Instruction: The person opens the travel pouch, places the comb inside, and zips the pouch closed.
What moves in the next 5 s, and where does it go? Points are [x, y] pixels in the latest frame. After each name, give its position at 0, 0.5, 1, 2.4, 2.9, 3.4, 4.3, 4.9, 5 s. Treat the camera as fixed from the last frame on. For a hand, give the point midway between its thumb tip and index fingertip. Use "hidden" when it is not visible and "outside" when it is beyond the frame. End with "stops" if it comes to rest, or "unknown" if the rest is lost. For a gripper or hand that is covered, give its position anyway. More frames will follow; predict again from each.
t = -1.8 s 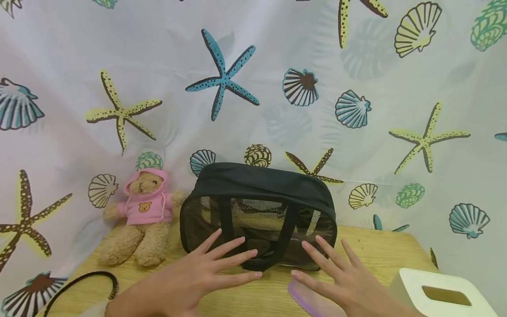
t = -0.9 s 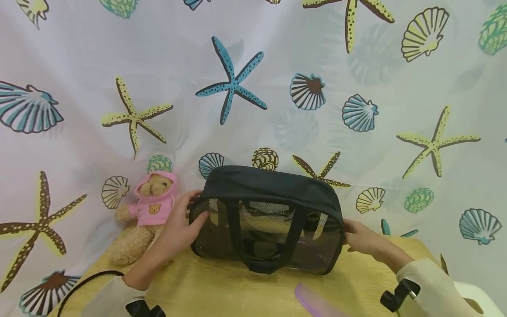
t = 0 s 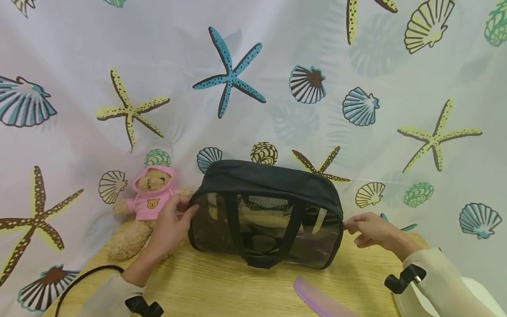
right hand: [323, 218] [323, 209] [320, 199] [298, 187] [290, 185] [279, 181] [258, 175] [237, 173] [233, 174]

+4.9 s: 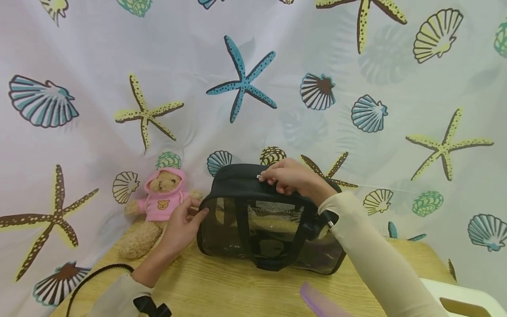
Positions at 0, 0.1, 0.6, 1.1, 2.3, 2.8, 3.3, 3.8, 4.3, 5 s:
left hand: [200, 204] [199, 205] [200, 205] [200, 205] [217, 175] [240, 181] [241, 181] unknown
right hand: [247, 176] [244, 177] [233, 176] [224, 177] [229, 187] [249, 186] [278, 188] [301, 195] [313, 189] [330, 275]

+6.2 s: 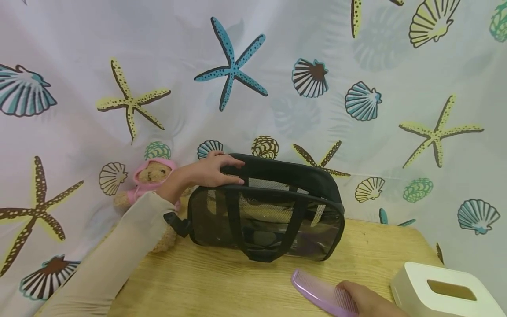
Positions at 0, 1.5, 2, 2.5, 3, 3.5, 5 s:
purple plastic comb: [329, 297] [347, 268] [352, 195] [308, 169] [285, 179] [271, 187] [267, 197]
right hand: [314, 289] [338, 252] [343, 195] [305, 169] [285, 175] [267, 183] [268, 178]

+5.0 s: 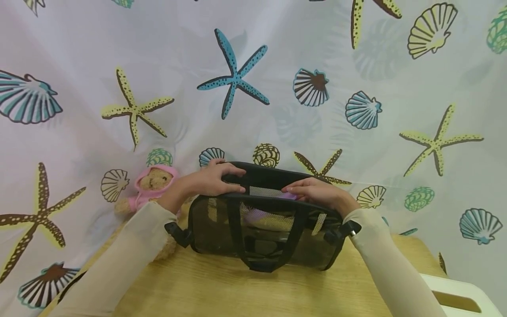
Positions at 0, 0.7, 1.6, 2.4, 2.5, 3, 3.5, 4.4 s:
purple plastic comb: [269, 207] [255, 250] stops
left hand: [232, 179] [232, 179] [224, 170] [196, 198] [195, 199] stops
right hand: [269, 186] [270, 189] [266, 179] [223, 176] [222, 177] [218, 181] [213, 183] [225, 176]

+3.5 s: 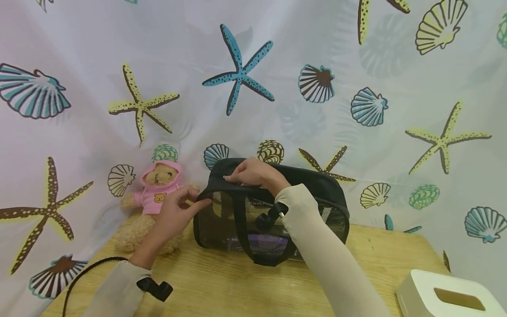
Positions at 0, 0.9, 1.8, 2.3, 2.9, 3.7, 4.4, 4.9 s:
right hand: [218, 179] [230, 172] [261, 175] [275, 176] [298, 179] [320, 188] [328, 198] [329, 210]

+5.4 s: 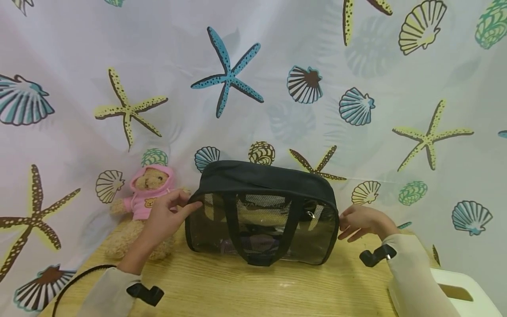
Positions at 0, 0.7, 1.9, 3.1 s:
left hand: [190, 202] [184, 203] [237, 256] [238, 267]
right hand: [316, 219] [321, 194] [288, 257] [288, 270]

